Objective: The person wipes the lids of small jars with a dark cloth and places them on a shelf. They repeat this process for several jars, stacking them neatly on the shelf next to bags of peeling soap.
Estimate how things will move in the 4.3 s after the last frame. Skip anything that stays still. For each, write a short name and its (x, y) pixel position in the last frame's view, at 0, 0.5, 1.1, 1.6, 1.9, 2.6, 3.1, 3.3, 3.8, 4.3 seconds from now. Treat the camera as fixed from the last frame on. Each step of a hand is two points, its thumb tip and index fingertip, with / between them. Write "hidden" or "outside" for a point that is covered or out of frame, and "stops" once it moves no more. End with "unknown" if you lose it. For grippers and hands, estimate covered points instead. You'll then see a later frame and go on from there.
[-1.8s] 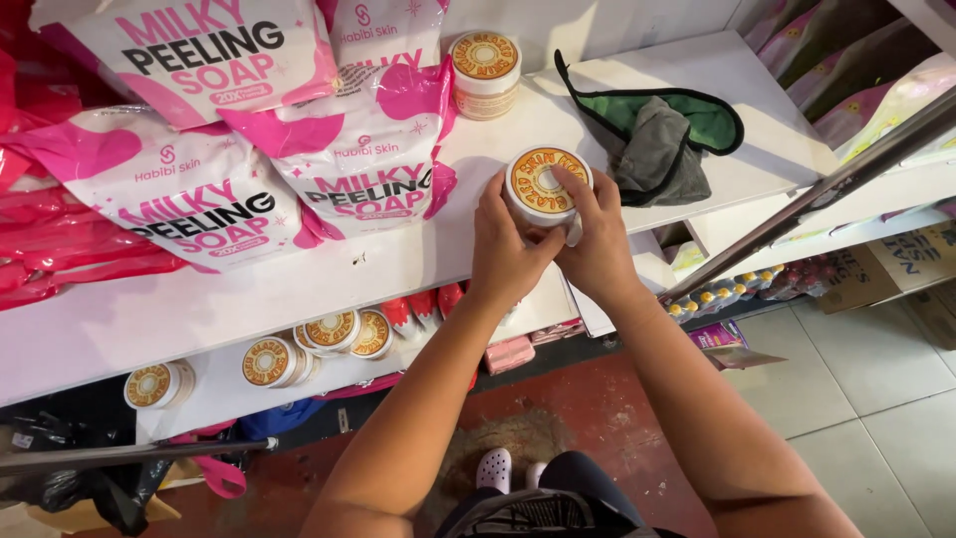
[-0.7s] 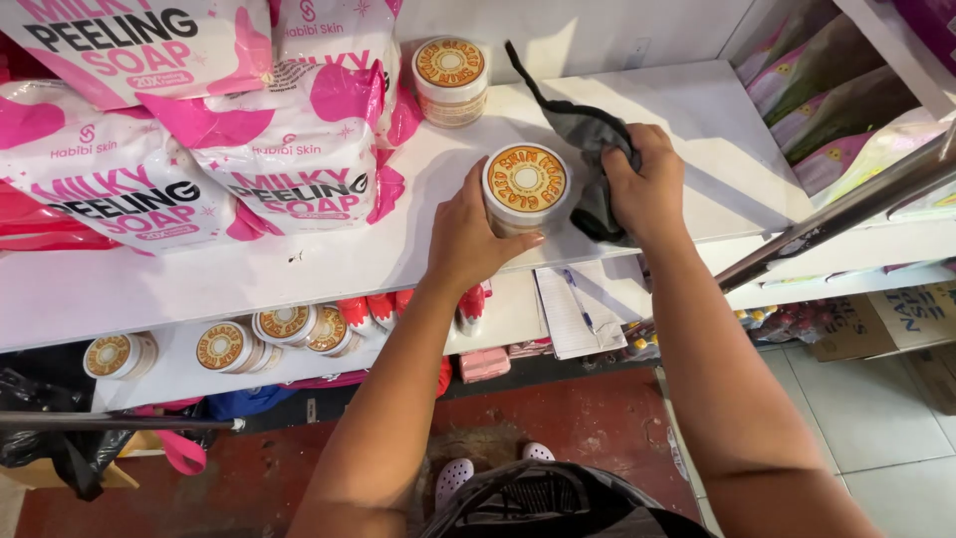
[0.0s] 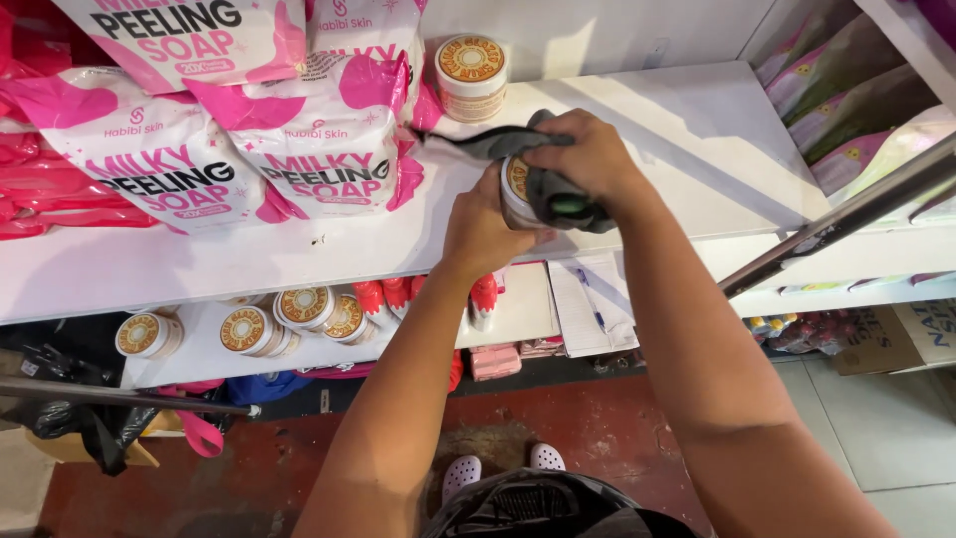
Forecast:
white jar with orange lid label: (523, 190) (531, 180) (513, 178) (528, 182) (519, 173) (532, 181) (509, 173) (500, 162) (497, 158) (482, 163)
gray and green cloth: (556, 182) (565, 190) (563, 187) (566, 163) (560, 196) (570, 166) (549, 178) (543, 189) (543, 214) (623, 151)
left hand: (555, 235)/(517, 165) (553, 232)/(518, 157) (524, 212)/(507, 156) (552, 242)/(506, 161) (512, 213)/(493, 162) (534, 230)/(501, 165) (522, 214)/(488, 167) (510, 196)/(479, 164) (513, 202)/(473, 158) (515, 202)/(455, 153)
right hand: (531, 156)/(538, 135) (568, 181)/(580, 159) (528, 204)/(537, 173) (547, 133)/(547, 134) (527, 195)/(565, 175) (554, 171)/(564, 146) (551, 173)/(566, 156) (553, 169)/(552, 154) (567, 160)/(514, 149) (625, 123)/(646, 109)

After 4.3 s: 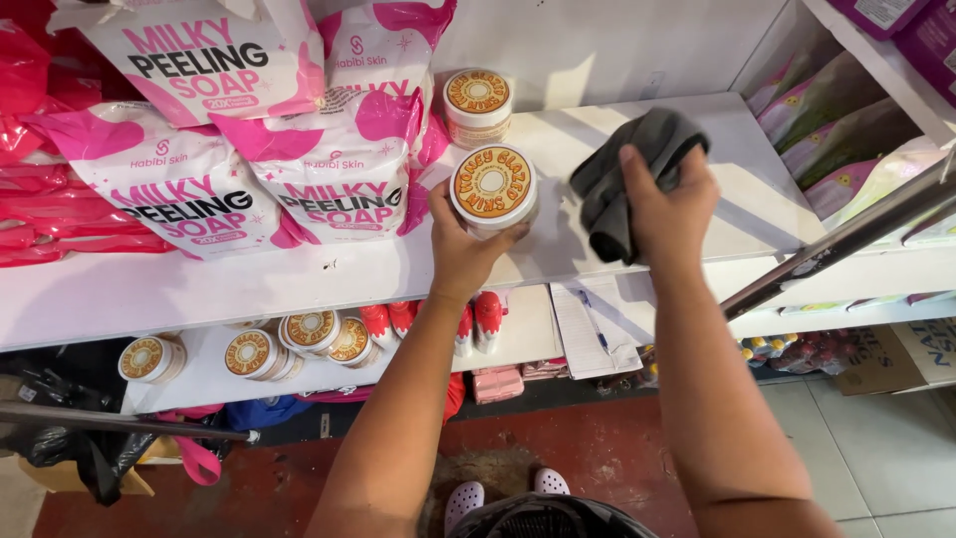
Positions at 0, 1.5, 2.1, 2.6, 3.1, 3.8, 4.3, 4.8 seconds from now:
white jar with orange lid label: (493, 190) (510, 183) (493, 191) (503, 192) (506, 189) (500, 189) (491, 173) (483, 155)
left hand: (525, 227)/(466, 181) (503, 215)/(454, 168) (518, 222)/(445, 163) (505, 216)/(453, 166) (497, 219)/(463, 171) (506, 216)/(457, 173) (514, 203)/(449, 168) (503, 182)/(445, 147)
right hand: (629, 154)/(648, 140) (567, 182)/(554, 166) (573, 191)/(549, 180) (567, 186)/(550, 173) (524, 234)/(540, 169) (503, 238)/(535, 174) (499, 205)/(534, 164) (493, 193)/(525, 145)

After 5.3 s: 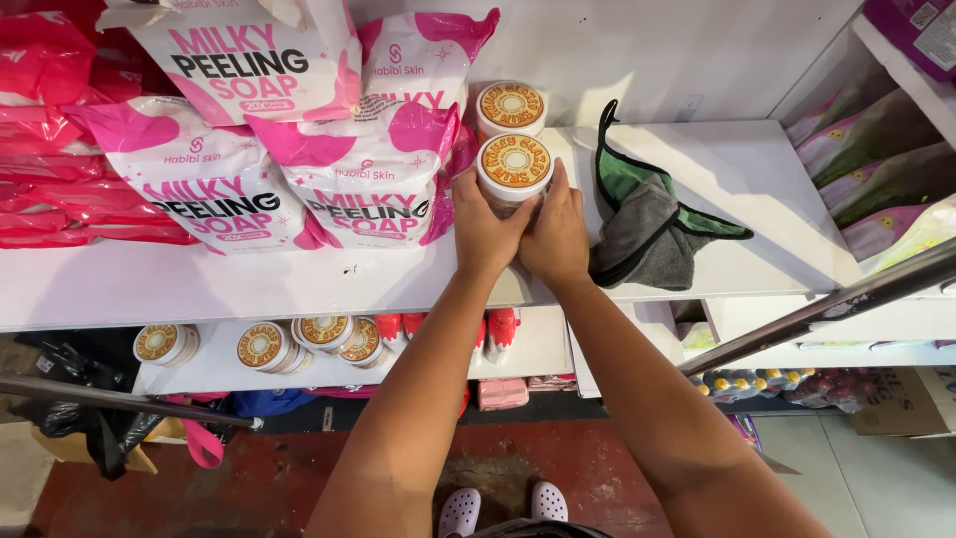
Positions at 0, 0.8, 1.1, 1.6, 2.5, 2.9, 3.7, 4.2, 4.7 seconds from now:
white jar with orange lid label: (323, 330) (323, 330) (323, 330) (323, 330) (323, 330) (323, 330) (323, 330) (332, 308) (338, 305)
left hand: (535, 201)/(480, 167) (516, 239)/(472, 195) (492, 267)/(463, 212) (430, 307)/(413, 247) (404, 364)/(362, 312) (285, 391)/(262, 372) (294, 348)/(279, 314) (326, 331)/(321, 299) (340, 331)/(309, 289)
right hand: (525, 208)/(563, 161) (520, 227)/(574, 163) (506, 252)/(548, 181) (443, 313)/(456, 250) (433, 363)/(441, 304) (348, 390)/(341, 339) (308, 349)/(316, 310) (336, 335)/(333, 299) (339, 342)/(341, 296)

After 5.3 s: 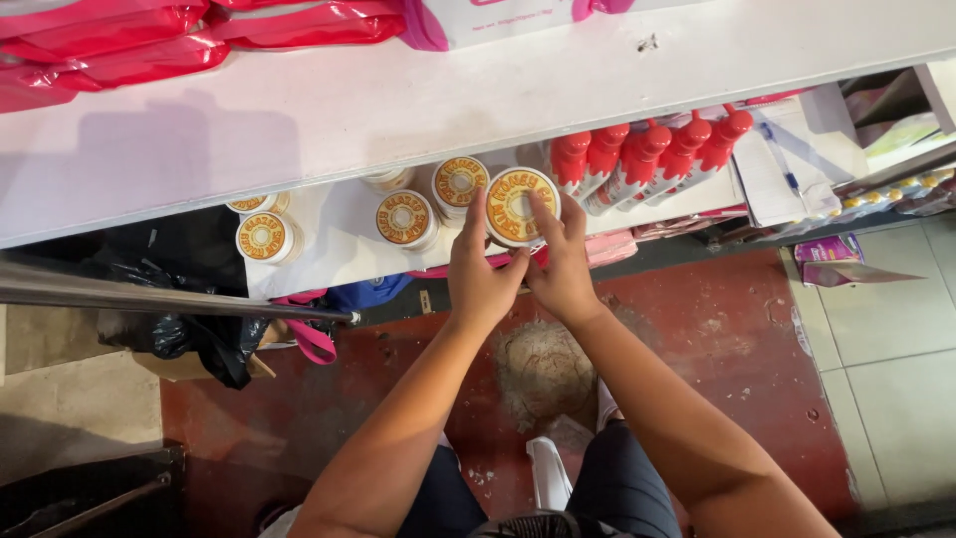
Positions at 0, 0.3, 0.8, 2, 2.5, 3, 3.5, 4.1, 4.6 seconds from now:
white jar with orange lid label: (521, 208) (619, 222) outside outside outside outside outside outside outside
left hand: (528, 249)/(478, 187) (607, 261)/(570, 196) outside outside outside outside outside outside outside
right hand: (526, 256)/(531, 193) (606, 280)/(636, 208) (932, 213)/outside outside outside outside outside outside outside

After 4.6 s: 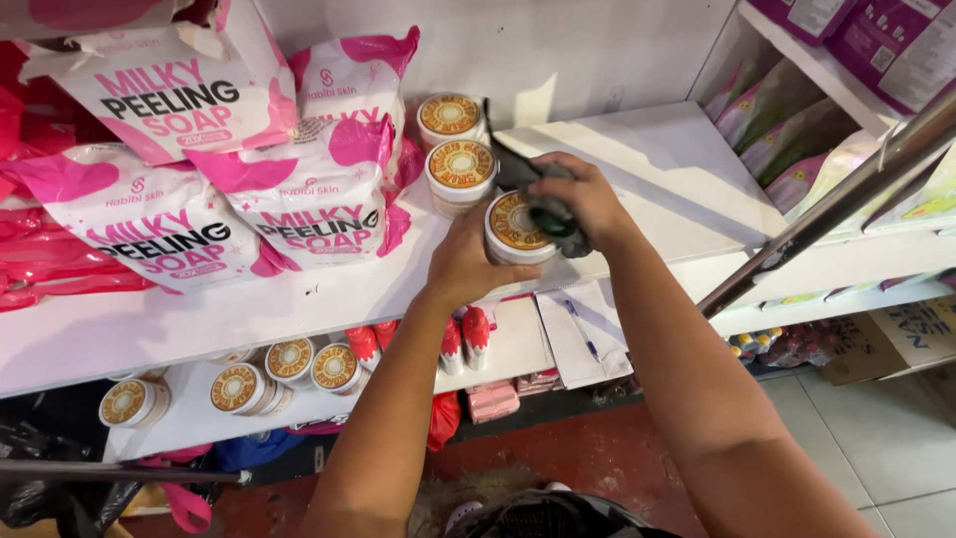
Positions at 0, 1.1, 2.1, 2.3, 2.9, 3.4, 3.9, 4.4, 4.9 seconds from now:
gray and green cloth: (547, 199) (526, 243) (554, 232) (544, 234) (548, 227) (579, 236) (590, 284) (612, 264) (620, 221)
white jar with orange lid label: (521, 227) (500, 217) (520, 237) (506, 223) (509, 220) (538, 221) (592, 222) (573, 237) (491, 242)
left hand: (537, 278)/(499, 194) (495, 255)/(485, 199) (530, 285)/(499, 198) (514, 257)/(490, 194) (501, 246)/(499, 207) (560, 249)/(500, 188) (577, 228)/(574, 211) (571, 248)/(558, 215) (518, 259)/(467, 218)
right hand: (530, 196)/(522, 173) (504, 269)/(520, 237) (573, 237)/(574, 209) (525, 268)/(562, 228) (500, 273)/(559, 227) (578, 249)/(600, 217) (615, 252)/(585, 226) (640, 222)/(591, 198) (632, 209)/(644, 182)

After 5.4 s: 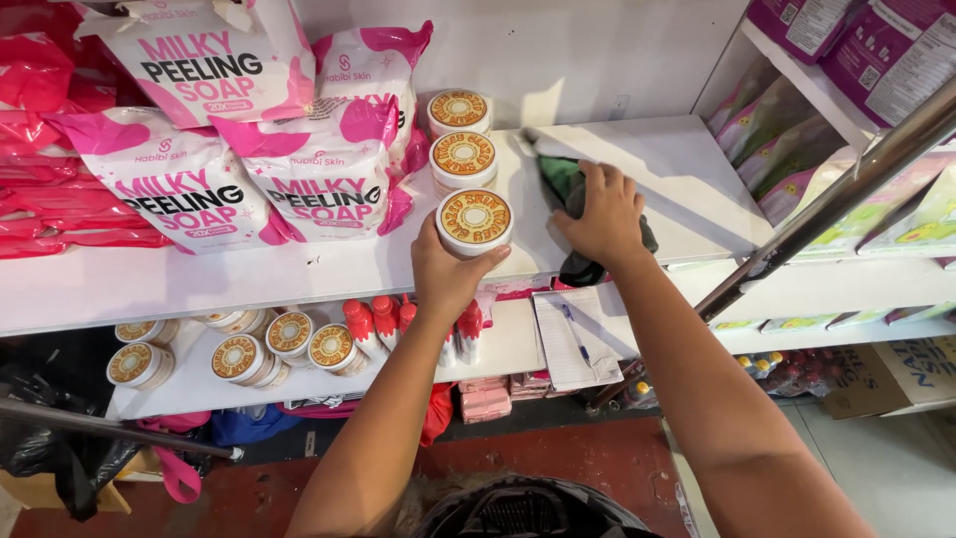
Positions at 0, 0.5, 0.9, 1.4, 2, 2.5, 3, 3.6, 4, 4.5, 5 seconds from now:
left hand: (506, 248)/(467, 210) (486, 267)/(441, 204) (471, 266)/(442, 216) (468, 257)/(438, 207) (466, 255)/(435, 206) (434, 270)/(403, 217) (353, 279)/(342, 246) (353, 346)/(336, 305) (311, 348)/(302, 318) (228, 356)/(211, 316) (196, 373)/(170, 343)
right hand: (558, 219)/(583, 164) (497, 244)/(510, 195) (477, 271)/(502, 199) (467, 263)/(506, 195) (467, 263)/(505, 200) (450, 289)/(511, 226) (389, 317)/(420, 243) (383, 337)/(392, 267) (319, 353)/(315, 291) (217, 360)/(207, 320) (200, 378)/(186, 341)

